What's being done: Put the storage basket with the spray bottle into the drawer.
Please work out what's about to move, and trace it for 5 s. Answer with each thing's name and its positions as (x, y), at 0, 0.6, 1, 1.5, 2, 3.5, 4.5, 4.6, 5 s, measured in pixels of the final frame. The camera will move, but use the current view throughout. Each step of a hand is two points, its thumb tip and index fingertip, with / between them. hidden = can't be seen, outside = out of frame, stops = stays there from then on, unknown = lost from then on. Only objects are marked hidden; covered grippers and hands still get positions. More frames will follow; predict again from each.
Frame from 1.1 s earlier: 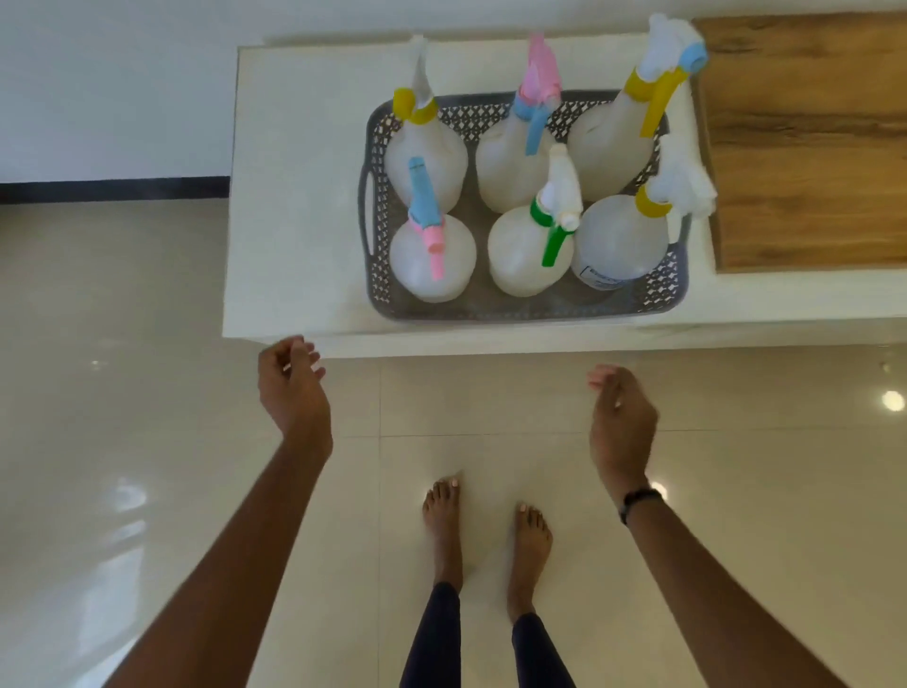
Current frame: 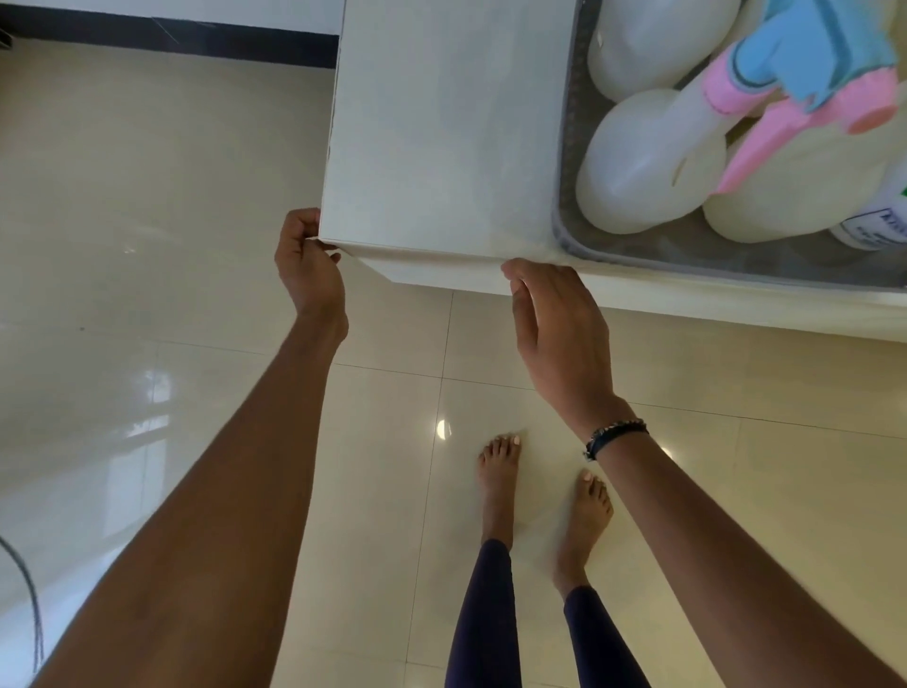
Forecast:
gray plastic basket with spray bottles: (765, 128) (765, 128) (765, 128) (765, 128) (765, 128) (746, 124) (753, 179) (754, 226) (690, 451)
white drawer: (638, 288) (623, 304) (620, 342) (606, 378) (609, 421) (622, 450) stops
left hand: (320, 263)/(335, 227) (319, 286)/(333, 262) (380, 347)/(379, 341) (559, 443)/(537, 429) (544, 527)/(527, 511) (586, 69)/(555, 49) (553, 126)/(546, 139) (542, 172)/(539, 181) (474, 425)/(493, 415)
right hand: (519, 282)/(510, 266) (506, 291)/(499, 274) (564, 331)/(554, 315) (607, 454)/(600, 446) (599, 543)/(591, 527) outside outside outside outside

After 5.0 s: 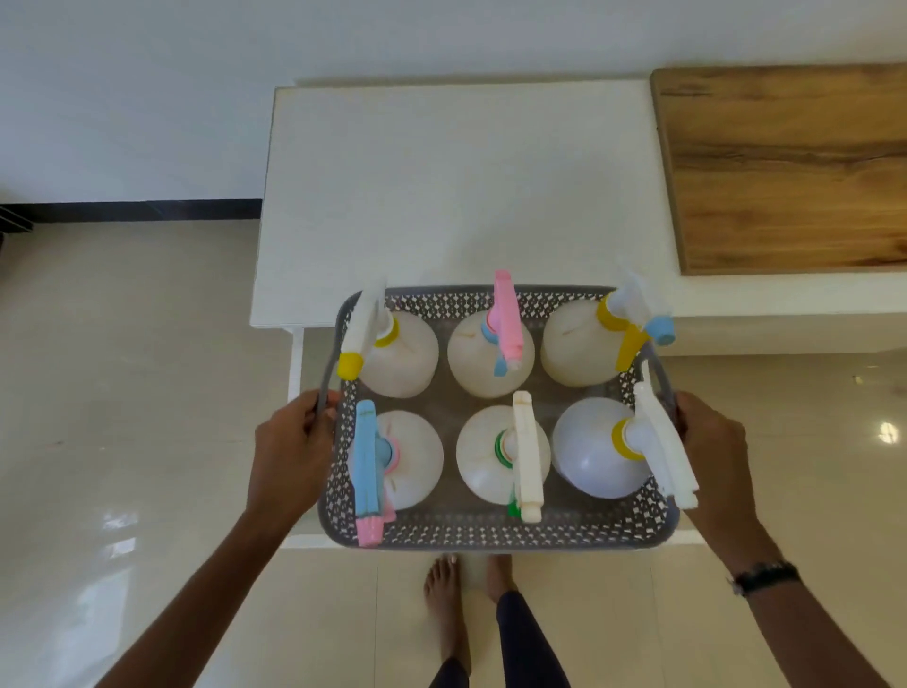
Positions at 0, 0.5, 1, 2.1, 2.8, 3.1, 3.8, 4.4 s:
gray plastic basket with spray bottles: (496, 420) (482, 425) (479, 420) (463, 392) (463, 415) stops
white drawer: (475, 447) (475, 447) (475, 447) (475, 447) (475, 447) (475, 447) (472, 438) (470, 396)
left hand: (331, 403)/(345, 398) (343, 422)/(355, 426) (368, 424)/(376, 422) (373, 404)/(378, 401) (387, 448)/(381, 428) (447, 518)/(438, 483) (477, 551)/(442, 494) (475, 463)/(441, 410)
right hand: (654, 406)/(648, 418) (619, 414)/(612, 427) (590, 417)/(589, 433) (557, 398)/(556, 403) (573, 447)/(575, 427) (523, 505)/(520, 483) (485, 538)/(504, 488) (479, 449)/(499, 404)

